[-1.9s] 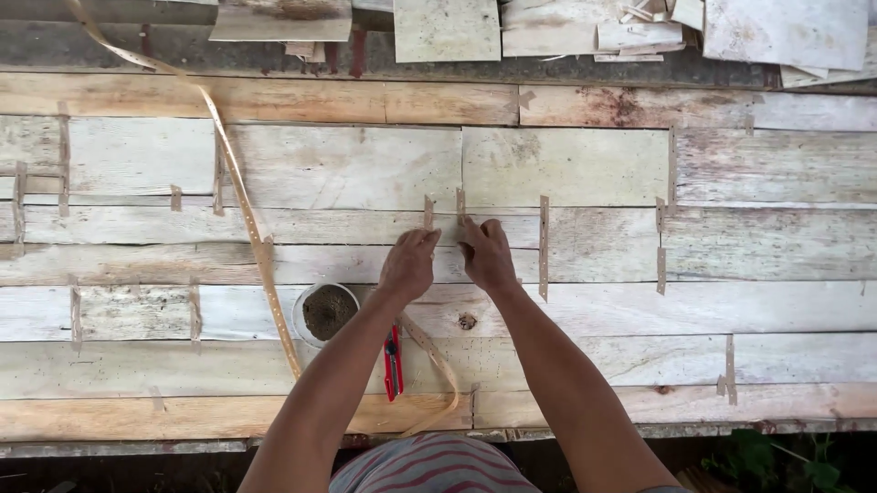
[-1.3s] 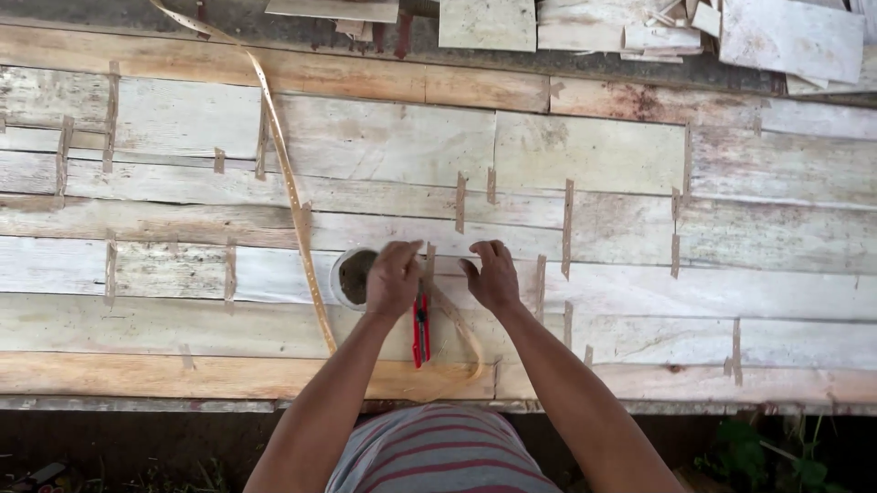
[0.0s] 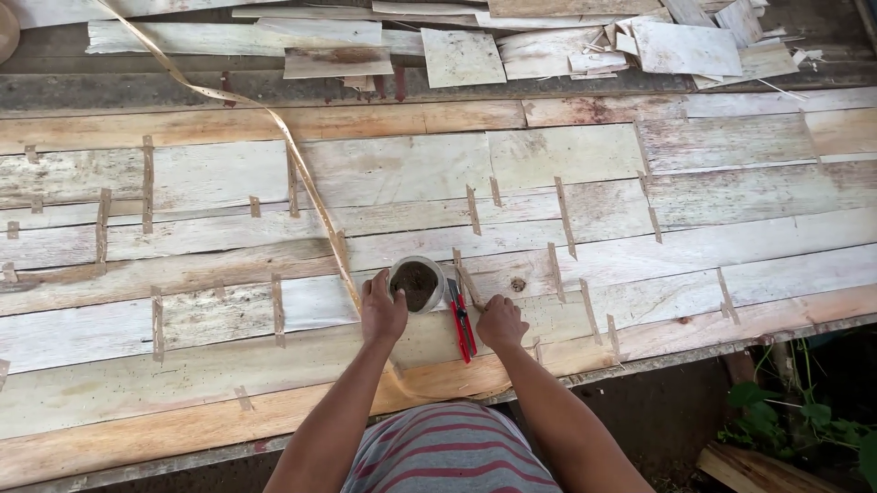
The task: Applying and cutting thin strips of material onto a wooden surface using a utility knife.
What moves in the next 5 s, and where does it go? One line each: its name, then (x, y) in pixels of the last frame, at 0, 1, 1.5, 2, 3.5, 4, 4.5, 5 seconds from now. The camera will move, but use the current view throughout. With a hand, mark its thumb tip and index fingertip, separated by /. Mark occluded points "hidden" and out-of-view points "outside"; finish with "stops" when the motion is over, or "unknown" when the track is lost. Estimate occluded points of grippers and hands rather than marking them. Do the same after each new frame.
long brown paper tape strip: (333, 240) (334, 224) (326, 222) (328, 227) (330, 236) (329, 236) (333, 240) (331, 246)
plastic cup with brown sponge: (415, 285) (481, 273) stops
left hand: (397, 291)/(386, 270) (461, 203)/(456, 179) (482, 164)/(475, 135) stops
right hand: (487, 310)/(489, 312) (538, 174)/(528, 179) (497, 142)/(497, 141) (489, 137)/(491, 134) (488, 143)/(489, 134) (490, 140)/(497, 133) (486, 136)/(496, 131) (485, 144)/(494, 138)

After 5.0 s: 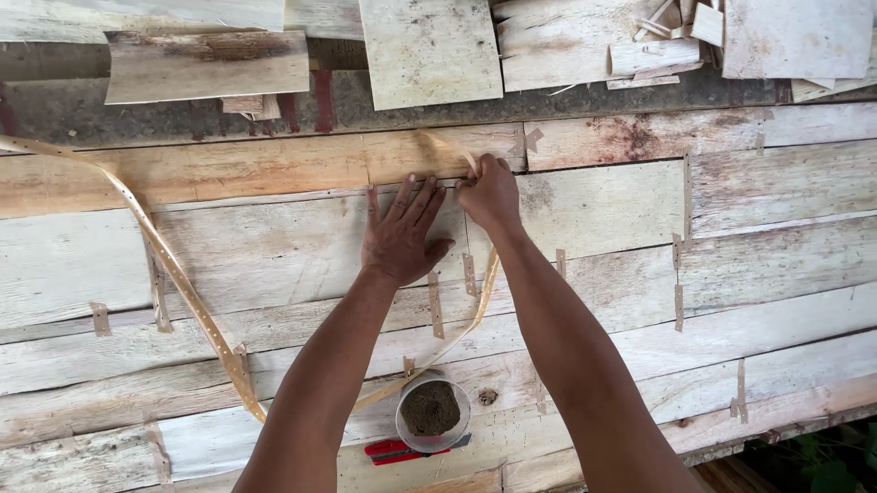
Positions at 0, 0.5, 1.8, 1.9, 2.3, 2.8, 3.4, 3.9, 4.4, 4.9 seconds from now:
long brown paper tape strip: (229, 359) (225, 358) (233, 404) (231, 404) (232, 412) (236, 417) (224, 413) (214, 350) (228, 338) (228, 344)
left hand: (448, 242)/(443, 188) (450, 241)/(442, 187) (402, 410)/(421, 388) (394, 416)/(405, 392) (442, 471)/(448, 416) (445, 472)/(447, 415) (451, 380)/(453, 361) (466, 210)/(470, 189) (450, 188)/(452, 153) (450, 190)/(447, 159)
right hand: (459, 187)/(473, 181) (470, 195)/(484, 190) (458, 431)/(458, 426) (450, 440)/(459, 430) (459, 443)/(466, 443) (462, 450)/(471, 447) (515, 408)/(511, 380) (469, 291)/(466, 289) (480, 234)/(478, 238) (465, 221)/(462, 224)

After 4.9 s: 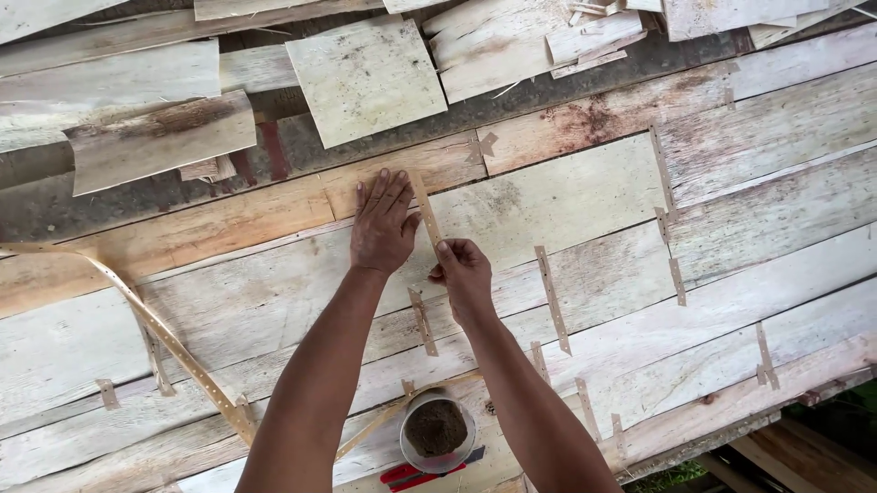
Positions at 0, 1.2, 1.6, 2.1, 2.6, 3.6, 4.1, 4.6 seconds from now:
left hand: (423, 213)/(414, 184) (422, 219)/(434, 193) (431, 217)/(430, 190) (431, 218)/(430, 191) (430, 217)/(432, 190) (436, 225)/(402, 171) (435, 225)/(401, 169) (439, 246)/(404, 169)
right hand: (441, 243)/(439, 245) (442, 250)/(443, 255) (440, 253)/(441, 257) (444, 252)/(445, 258) (469, 272)/(471, 277) (425, 202)/(465, 176) (433, 202)/(464, 177) (440, 240)/(462, 205)

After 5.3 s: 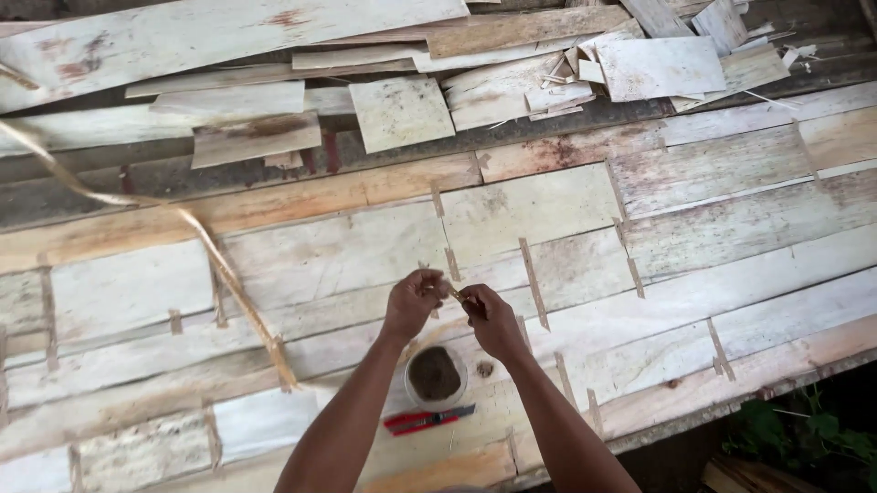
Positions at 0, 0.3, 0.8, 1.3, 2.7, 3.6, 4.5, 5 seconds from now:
long brown paper tape strip: (274, 353) (266, 352) (271, 371) (278, 377) (286, 369) (273, 374) (243, 312) (245, 300)
left hand: (445, 288)/(440, 274) (440, 346)/(438, 343) (437, 379)/(437, 377) (422, 365)/(420, 362) (458, 429)/(458, 377) (476, 385)/(457, 329) (346, 243)/(341, 214) (367, 220)/(359, 191)
right hand: (467, 304)/(462, 295) (462, 363)/(458, 354) (452, 423)/(476, 386) (458, 412)/(458, 424) (469, 395)/(470, 407) (495, 303)/(481, 299) (425, 240)/(416, 238) (404, 204)/(397, 206)

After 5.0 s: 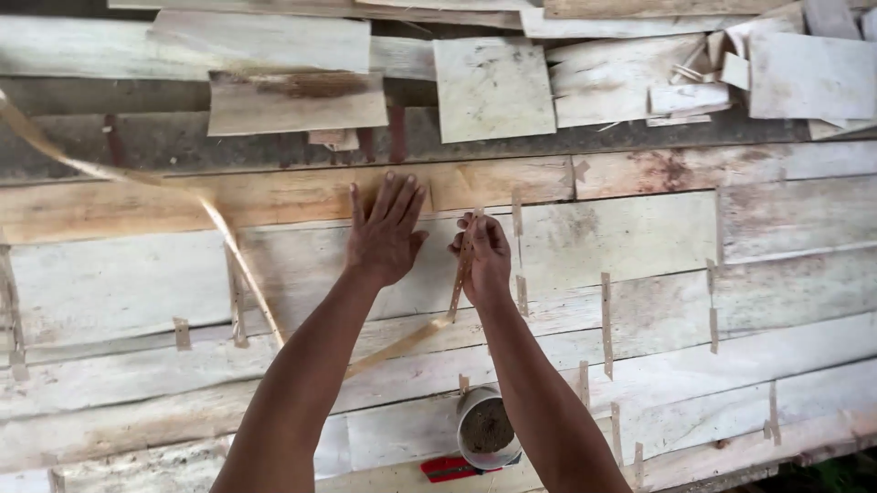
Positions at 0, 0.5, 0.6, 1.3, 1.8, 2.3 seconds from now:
left hand: (429, 231)/(423, 189) (420, 220)/(423, 189) (421, 219)/(420, 190) (416, 220)/(434, 179) (428, 210)/(435, 178) (438, 229)/(435, 177)
right hand: (480, 220)/(470, 218) (447, 219)/(439, 228) (441, 226)/(435, 239) (440, 241)/(432, 253) (437, 247)/(431, 260) (435, 276)/(448, 285)

